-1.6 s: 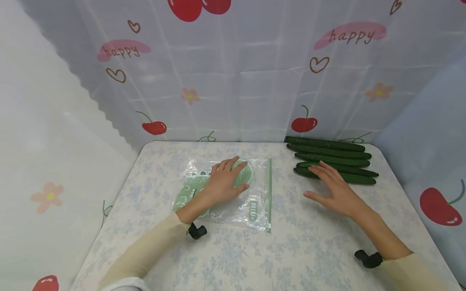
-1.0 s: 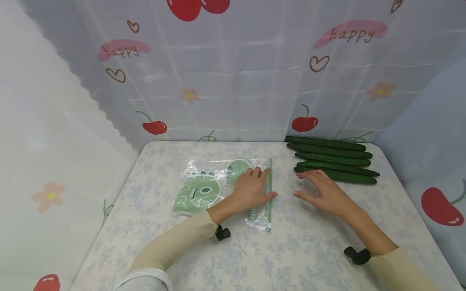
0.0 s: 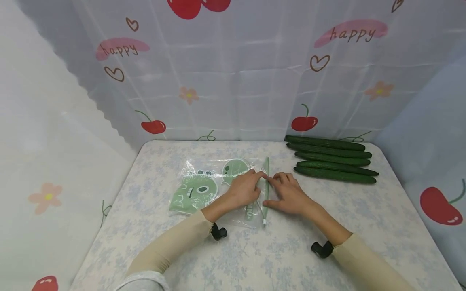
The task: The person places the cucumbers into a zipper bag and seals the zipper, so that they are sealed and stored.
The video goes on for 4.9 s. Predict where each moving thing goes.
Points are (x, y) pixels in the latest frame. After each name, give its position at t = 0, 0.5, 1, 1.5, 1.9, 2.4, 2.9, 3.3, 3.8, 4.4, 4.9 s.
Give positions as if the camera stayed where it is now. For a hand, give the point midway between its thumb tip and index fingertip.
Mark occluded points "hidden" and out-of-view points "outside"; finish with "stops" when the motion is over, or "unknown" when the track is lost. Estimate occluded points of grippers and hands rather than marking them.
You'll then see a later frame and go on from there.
left hand: (263, 182) (256, 180) stops
right hand: (267, 190) (268, 194) (268, 194) (268, 193) (282, 184) (334, 177) (371, 177) (373, 181) (378, 177) (375, 180) (376, 182)

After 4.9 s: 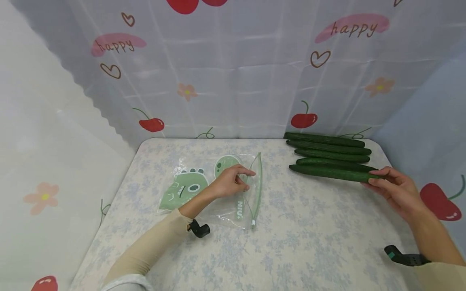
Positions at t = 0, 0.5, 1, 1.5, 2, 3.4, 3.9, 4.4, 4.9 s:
clear zipper bag with green cartoon print: (213, 190) (213, 190) (214, 190) (215, 191) (220, 193) (232, 197) (230, 198) stops
long green cucumber: (337, 173) (326, 171) (308, 170) (298, 169) (296, 172) (258, 171) (251, 172) (250, 171) (244, 170)
left hand: (254, 181) (255, 182) (256, 183) (255, 181) (259, 179) (274, 185) (272, 187) stops
right hand: (376, 179) (364, 174) (345, 170) (332, 168) (332, 172) (287, 172) (283, 176) (283, 176) (277, 175)

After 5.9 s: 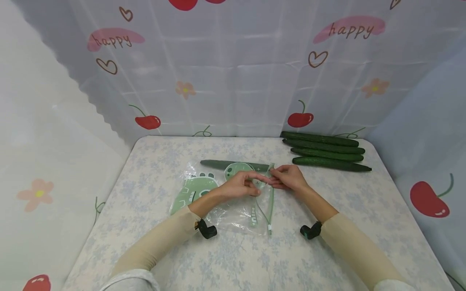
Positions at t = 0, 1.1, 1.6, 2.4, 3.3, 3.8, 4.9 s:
long green cucumber: (331, 163) (331, 163) (331, 163) (335, 164) (336, 162) (338, 166) (330, 180)
right hand: (273, 172) (307, 176) (346, 171) (365, 166) (368, 170) (372, 173) (369, 185)

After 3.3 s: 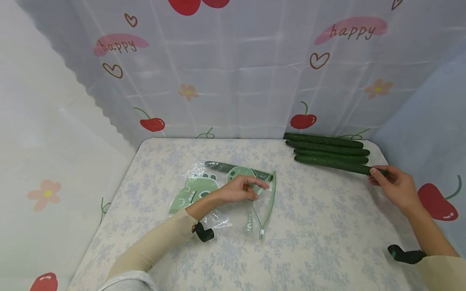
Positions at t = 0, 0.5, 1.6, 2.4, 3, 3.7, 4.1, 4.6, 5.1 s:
long green cucumber: (339, 164) (342, 168) (333, 182) (309, 188) (282, 185) (256, 181) (245, 178) (242, 179) (235, 178)
right hand: (372, 171) (377, 175) (373, 187) (344, 190) (317, 190) (288, 185) (276, 183) stops

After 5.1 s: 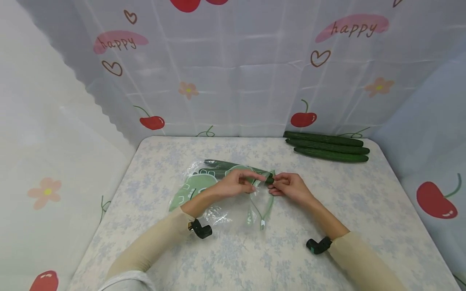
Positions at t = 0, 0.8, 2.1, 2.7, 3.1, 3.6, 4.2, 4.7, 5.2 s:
long green cucumber: (235, 176) (229, 176) (226, 185) stops
long green cucumber: (331, 155) (331, 155) (331, 155) (331, 155) (331, 155) (330, 155) (334, 157) (337, 163) (338, 167)
left hand: (262, 185) (257, 184) stops
right hand: (275, 181) (269, 179) (271, 180) (326, 169) (363, 157) (370, 158) (368, 158) (374, 166) (378, 170)

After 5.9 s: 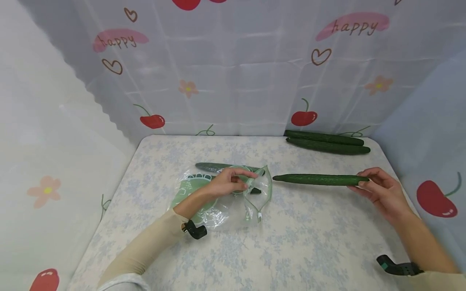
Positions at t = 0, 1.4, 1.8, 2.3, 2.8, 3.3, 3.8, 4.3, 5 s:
long green cucumber: (321, 179) (267, 178) (256, 177) (244, 175) (239, 176) (237, 176) (230, 174) stops
right hand: (362, 180) (302, 180) (293, 178) (281, 177) (269, 177) (274, 174) (270, 172) (278, 174) (333, 159)

